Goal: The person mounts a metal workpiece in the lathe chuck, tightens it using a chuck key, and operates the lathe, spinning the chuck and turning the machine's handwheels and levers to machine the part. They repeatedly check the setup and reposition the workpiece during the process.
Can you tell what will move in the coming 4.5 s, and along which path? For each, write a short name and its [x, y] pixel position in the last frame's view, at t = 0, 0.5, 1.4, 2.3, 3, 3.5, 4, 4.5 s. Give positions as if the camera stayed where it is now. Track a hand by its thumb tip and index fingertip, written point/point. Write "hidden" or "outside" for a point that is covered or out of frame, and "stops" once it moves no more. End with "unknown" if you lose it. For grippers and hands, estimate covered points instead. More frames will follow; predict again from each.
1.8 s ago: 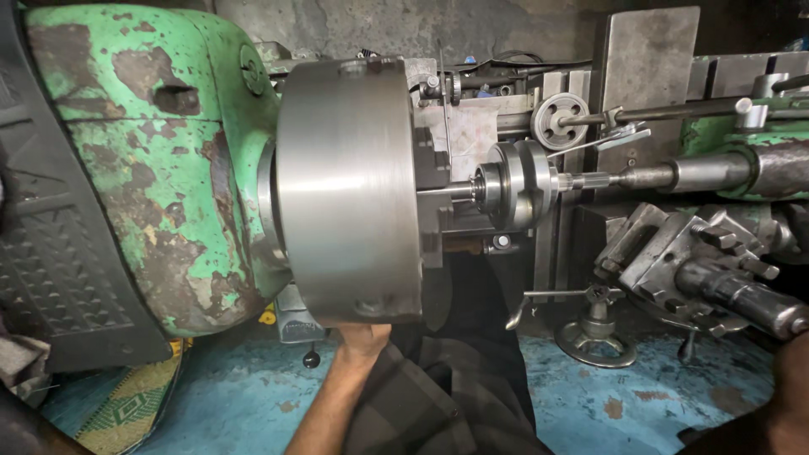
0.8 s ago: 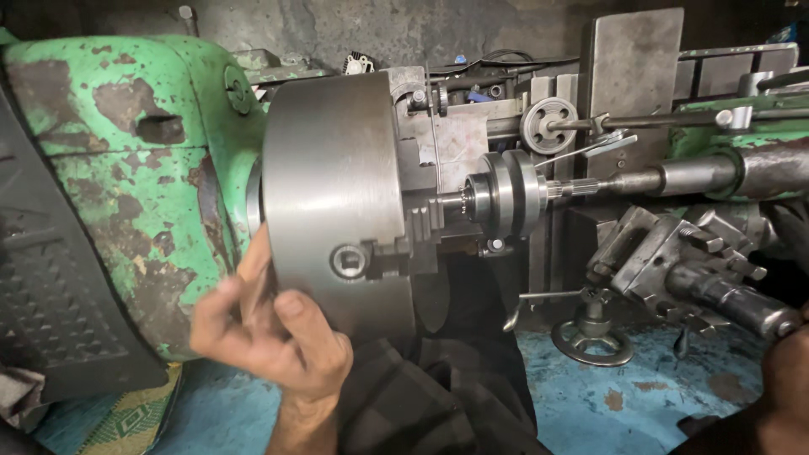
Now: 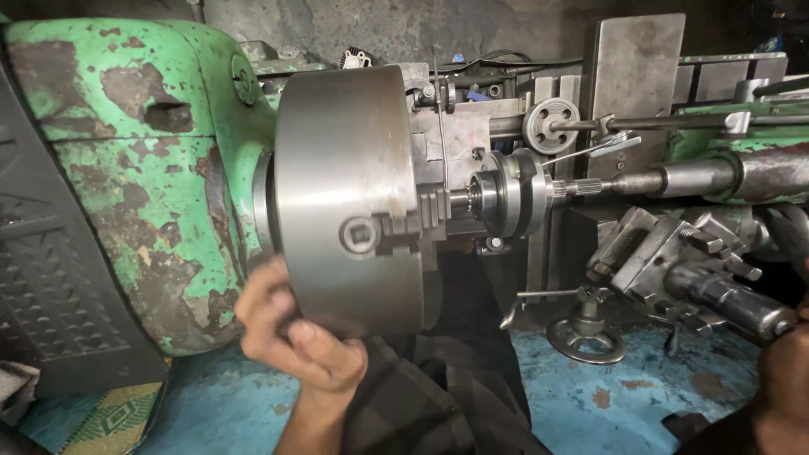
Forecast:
large round steel lathe chuck: [350, 200] [351, 197] [354, 192] [358, 195] [363, 200] [383, 209] [369, 210] [377, 188]
left hand: [307, 315]/[287, 298] [328, 292]/[305, 273] [379, 302]/[350, 298] [371, 319]/[339, 314] [325, 272]/[314, 242] [282, 395]/[280, 357] outside/[224, 431] outside
right hand: [793, 315]/[779, 321] [790, 319]/[774, 325] [806, 323]/[787, 330] [798, 329]/[779, 338] [806, 324]/[782, 333] outside outside outside

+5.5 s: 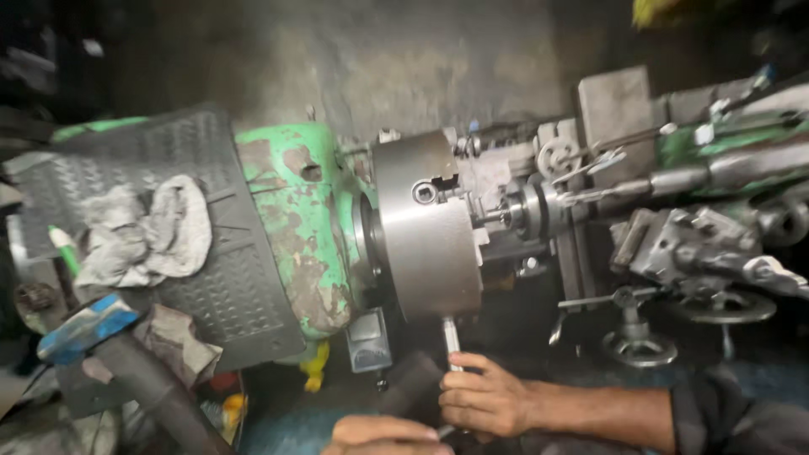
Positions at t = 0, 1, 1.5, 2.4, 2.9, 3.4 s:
large round steel lathe chuck: [427, 225] [427, 225] [427, 225] [427, 225] [414, 227] [409, 229]
steel T-handle chuck key: [455, 373] outside hidden hidden hidden hidden
left hand: [427, 438]/[428, 430] [383, 347]/[352, 338] [406, 340]/[359, 318] [410, 339]/[367, 320] [491, 301]/[474, 290] [483, 275]/[468, 267]
right hand: [461, 416]/[449, 408] outside outside outside outside unknown

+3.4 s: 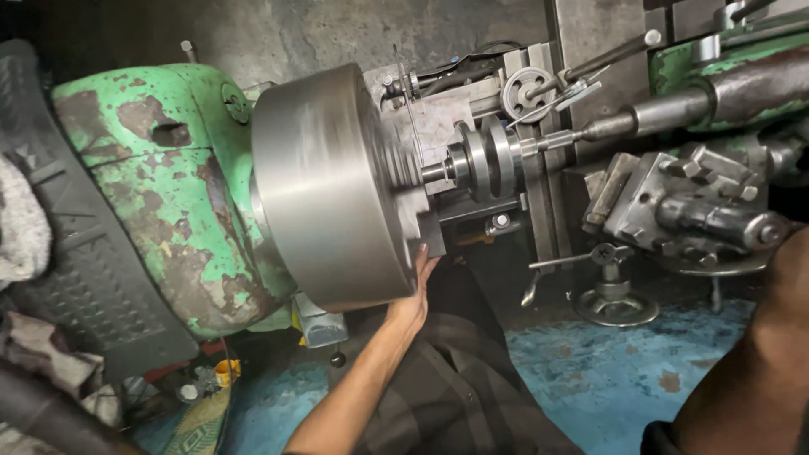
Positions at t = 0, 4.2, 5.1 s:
large round steel lathe chuck: [335, 188] [338, 184] [372, 191]
left hand: [424, 237]/[416, 226] [353, 294]/[297, 260] outside

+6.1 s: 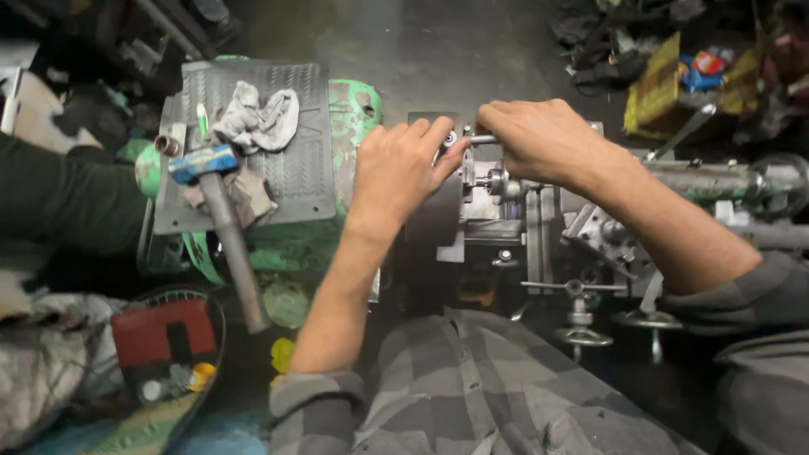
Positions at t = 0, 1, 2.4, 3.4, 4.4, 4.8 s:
steel T-handle chuck key: [463, 139] [475, 148] [508, 254] [447, 253] [438, 266] [438, 275]
left hand: [466, 145]/[439, 133] [487, 152]/[455, 135] [425, 201]/[403, 177] [371, 186]/[385, 173] [383, 285]/[389, 275] [379, 291]/[400, 290]
right hand: [497, 141]/[483, 124] [495, 179]/[465, 129] [504, 269]/[493, 240] [456, 279]/[437, 248] [447, 293]/[433, 274] [445, 302]/[433, 283]

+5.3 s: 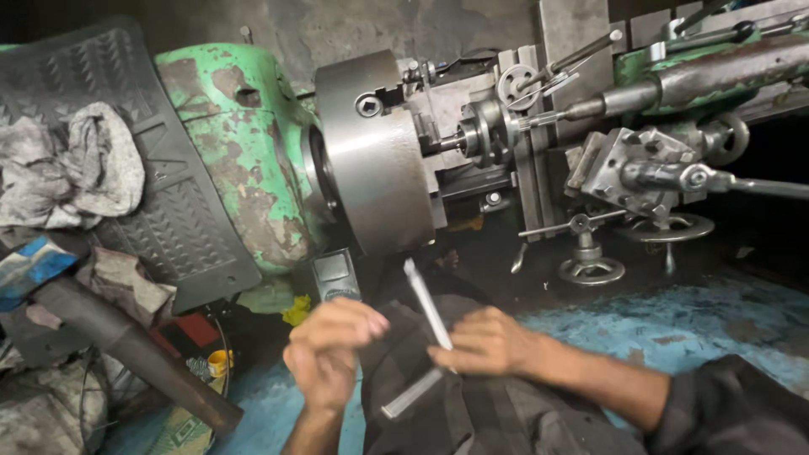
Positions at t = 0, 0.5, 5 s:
left hand: [320, 349]/[362, 332] [365, 274]/[324, 265] [375, 230]/[335, 198]
right hand: [450, 353]/[442, 345] [760, 131]/[756, 127] [739, 114]/[737, 105]

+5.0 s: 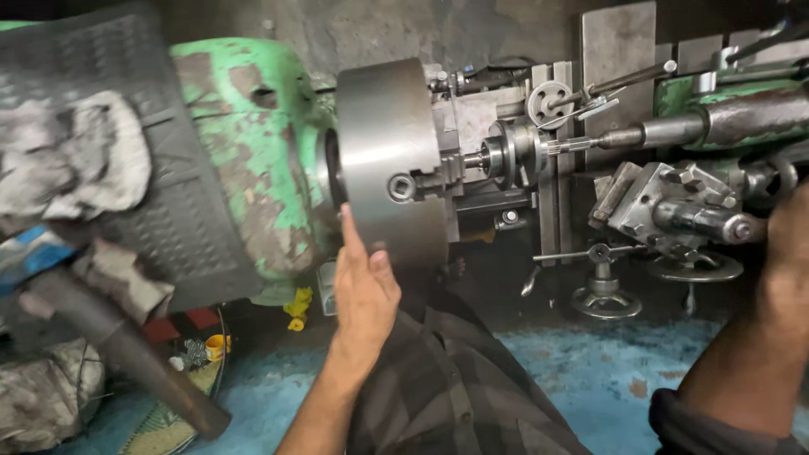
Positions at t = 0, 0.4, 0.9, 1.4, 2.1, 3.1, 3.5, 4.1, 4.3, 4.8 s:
large round steel lathe chuck: [392, 164] [398, 196] [404, 393] [404, 393] [404, 393] [404, 393] [404, 393] [405, 202] [402, 195] [347, 380]
small steel crankshaft workpiece: [514, 154] [509, 169] [529, 251] [529, 251] [529, 251] [529, 251] [529, 251] [517, 203] [516, 193] [480, 407]
steel T-handle chuck key: hidden [597, 224] [412, 290] [422, 278] [434, 307] [420, 298] [430, 375] [448, 344] [438, 357] [411, 389]
left hand: [381, 250]/[342, 212] [383, 274]/[345, 232] [424, 351]/[452, 334] [428, 286]/[433, 274] [433, 296]/[439, 277] [408, 302]/[434, 297] [444, 427]/[457, 425] [393, 259]/[378, 233] [398, 270]/[387, 255] outside/[363, 397]
right hand: [795, 162]/[794, 153] [572, 244]/[607, 216] [419, 276]/[443, 225] [391, 449]/[463, 432] outside [435, 340]/[444, 259] [438, 374]/[424, 350] [471, 350]/[439, 354] [452, 377]/[424, 360] [433, 361]/[408, 331]

